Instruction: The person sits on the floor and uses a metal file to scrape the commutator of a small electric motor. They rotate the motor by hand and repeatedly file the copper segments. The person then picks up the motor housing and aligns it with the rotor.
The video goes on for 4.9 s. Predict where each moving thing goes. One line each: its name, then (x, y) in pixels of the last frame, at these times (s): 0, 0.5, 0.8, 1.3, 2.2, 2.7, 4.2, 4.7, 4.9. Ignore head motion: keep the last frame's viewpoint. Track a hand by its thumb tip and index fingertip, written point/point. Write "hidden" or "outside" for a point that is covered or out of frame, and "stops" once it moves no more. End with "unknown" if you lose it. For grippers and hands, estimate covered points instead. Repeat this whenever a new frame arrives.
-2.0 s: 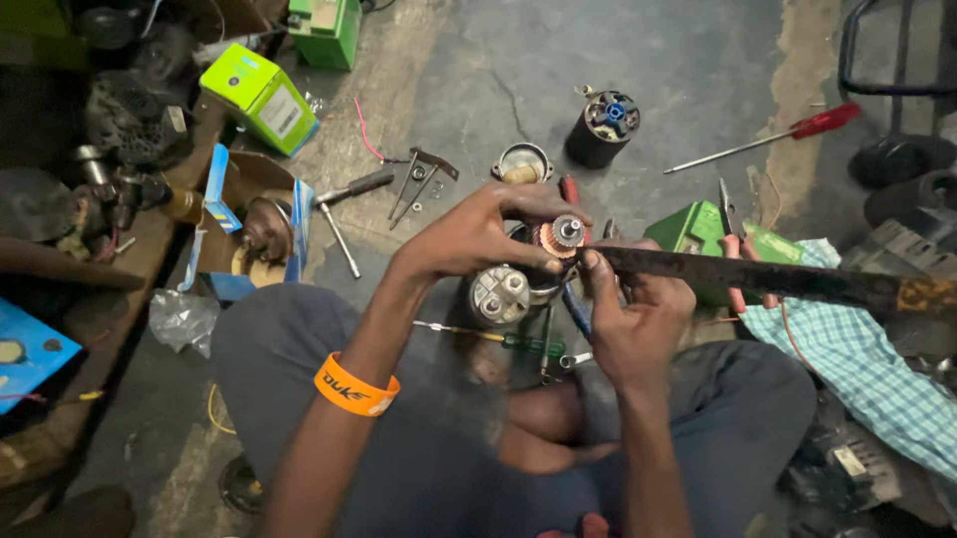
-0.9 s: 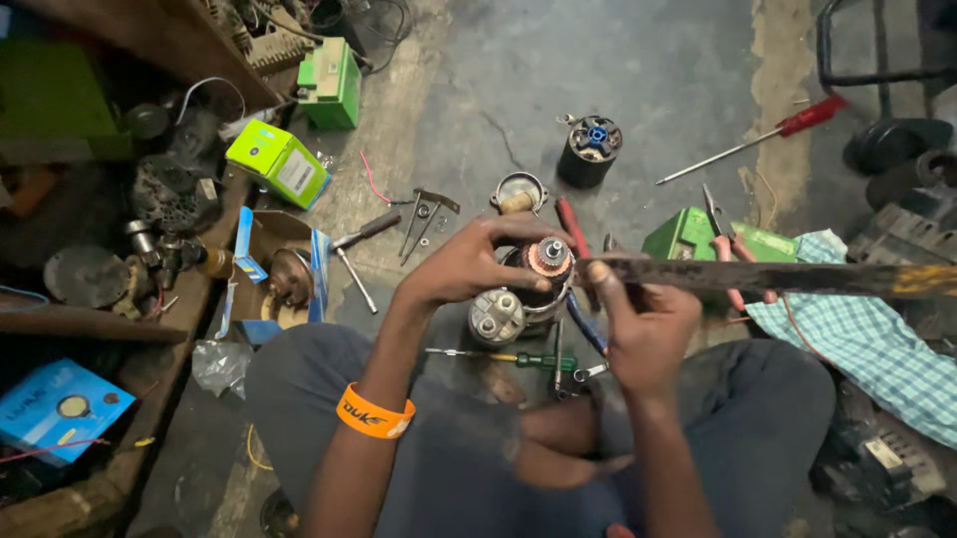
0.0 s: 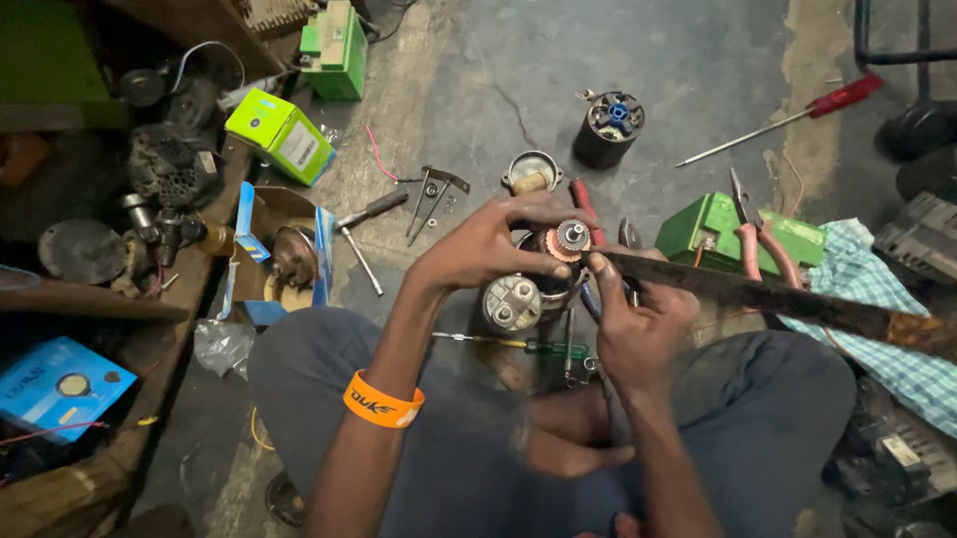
long rusty metal file: (778, 299) (766, 285) (767, 289) (786, 320) (770, 290) (776, 299) (771, 304) (788, 337) (785, 309)
right hand: (601, 261)/(600, 253) (609, 262)/(610, 253) (603, 259)/(603, 254) (622, 253)/(620, 243) (596, 263)/(600, 251) (604, 260)/(602, 253) (589, 269)/(593, 254) (598, 264)/(597, 254) (598, 265)/(596, 252)

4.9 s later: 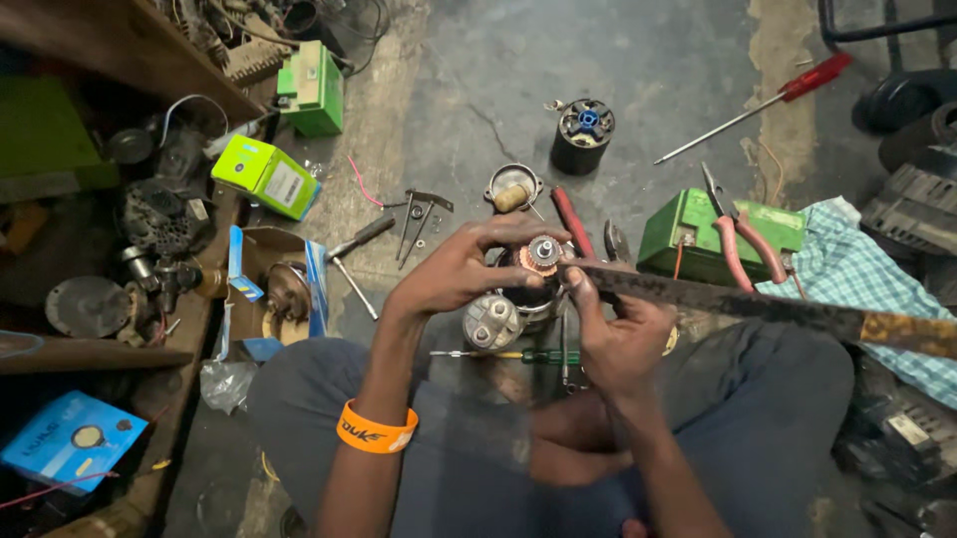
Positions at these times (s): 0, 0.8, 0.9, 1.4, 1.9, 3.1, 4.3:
long rusty metal file: (763, 306) (758, 326) (758, 354) (746, 314) (747, 326) (738, 326) (773, 274)

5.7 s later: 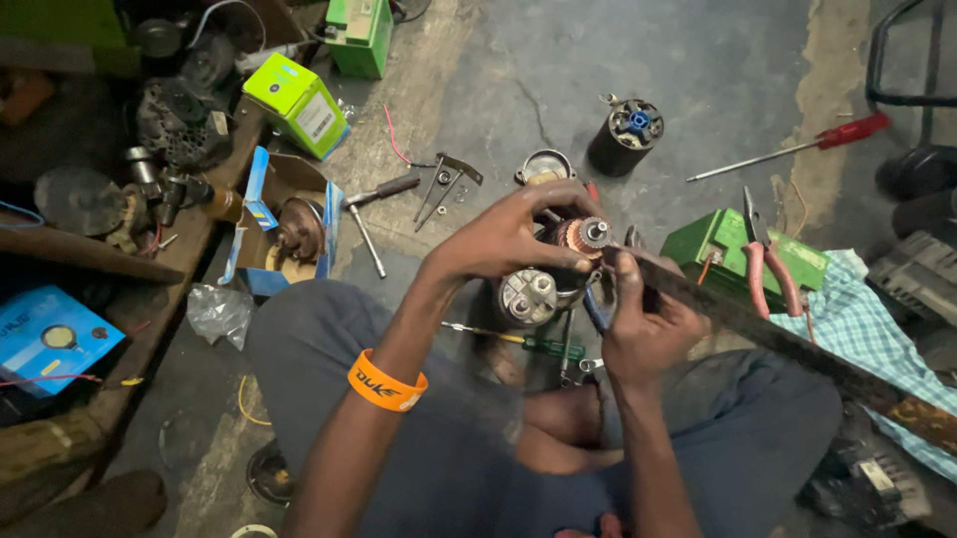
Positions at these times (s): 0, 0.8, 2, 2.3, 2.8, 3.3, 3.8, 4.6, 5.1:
long rusty metal file: (783, 342) (786, 325) (800, 278) (788, 296) (789, 305) (799, 297) (798, 301) (815, 309) (802, 331)

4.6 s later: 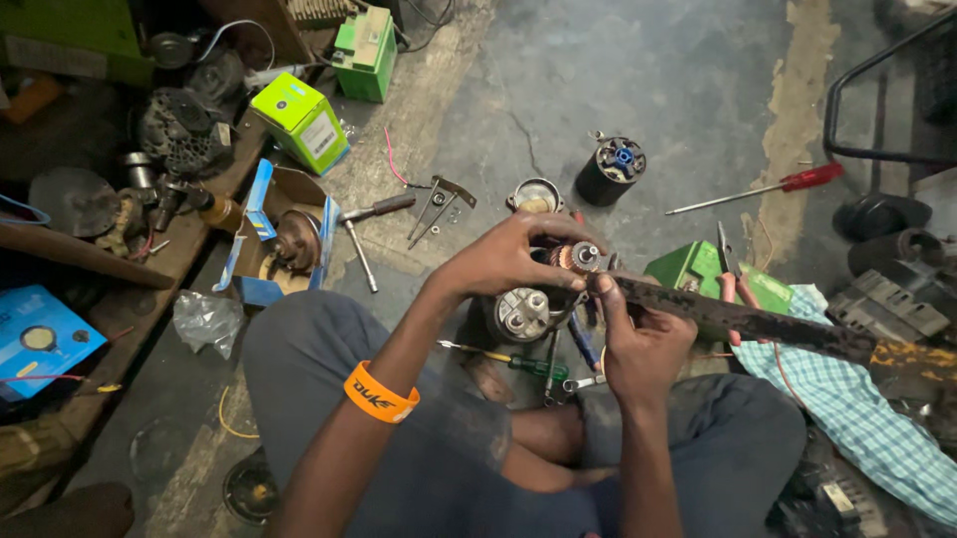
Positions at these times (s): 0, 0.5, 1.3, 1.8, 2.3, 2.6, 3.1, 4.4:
long rusty metal file: (781, 330) (770, 350) (733, 296) (763, 314) (762, 336) (762, 329) (765, 337) (762, 318)
right hand: (607, 281)/(606, 277) (607, 281)/(606, 279) (642, 293)/(634, 286) (617, 286)/(613, 283) (609, 284)/(607, 280) (602, 287)/(605, 280) stops

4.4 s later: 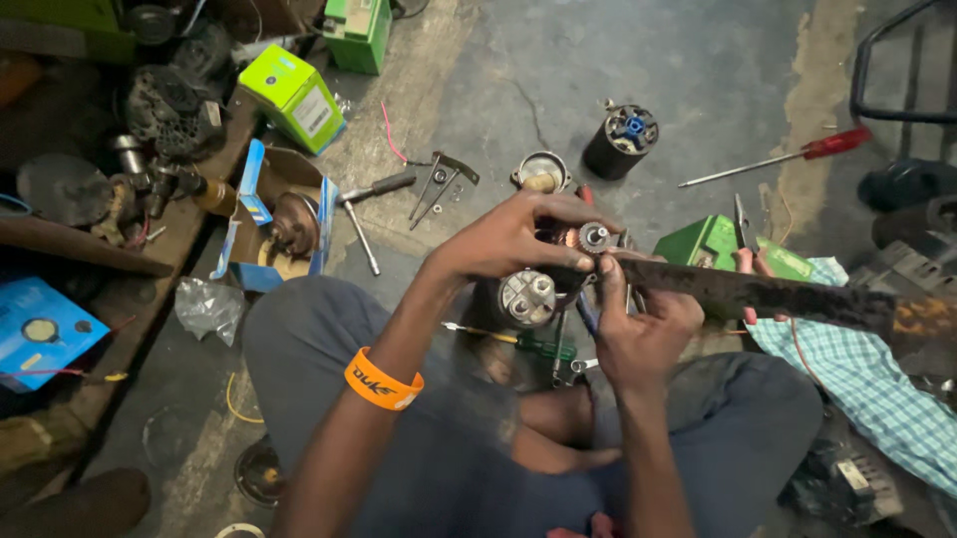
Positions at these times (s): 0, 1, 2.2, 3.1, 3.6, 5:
long rusty metal file: (783, 297) (839, 326) (800, 349) (797, 395) (823, 318) (707, 272)
left hand: (583, 273)/(611, 230) (587, 265)/(603, 235) (585, 267)/(602, 233) (580, 266)/(598, 231) (586, 262)/(602, 229) (557, 252)/(589, 221)
right hand: (607, 265)/(610, 255) (626, 267)/(620, 257) (621, 261)/(614, 252) (608, 266)/(610, 254) (687, 257)/(667, 255) (645, 287)/(629, 284)

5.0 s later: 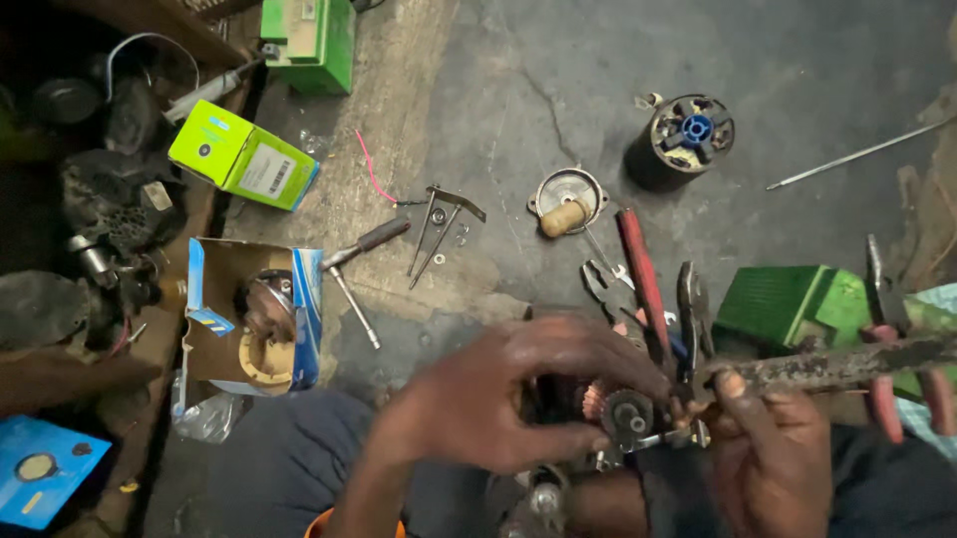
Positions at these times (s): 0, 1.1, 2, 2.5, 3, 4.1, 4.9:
long rusty metal file: (831, 366) (833, 389) outside outside outside outside outside
left hand: (599, 445)/(646, 392) (607, 465)/(650, 384) (621, 482)/(651, 409) (615, 452)/(654, 387) (614, 458)/(658, 389) (615, 478)/(660, 396) (621, 461)/(661, 389)
right hand: (733, 381)/(709, 372) (700, 407)/(688, 396) (690, 440)/(676, 425) (671, 434)/(666, 423) (662, 445)/(666, 444) (662, 439)/(657, 429) (684, 449)/(671, 424)

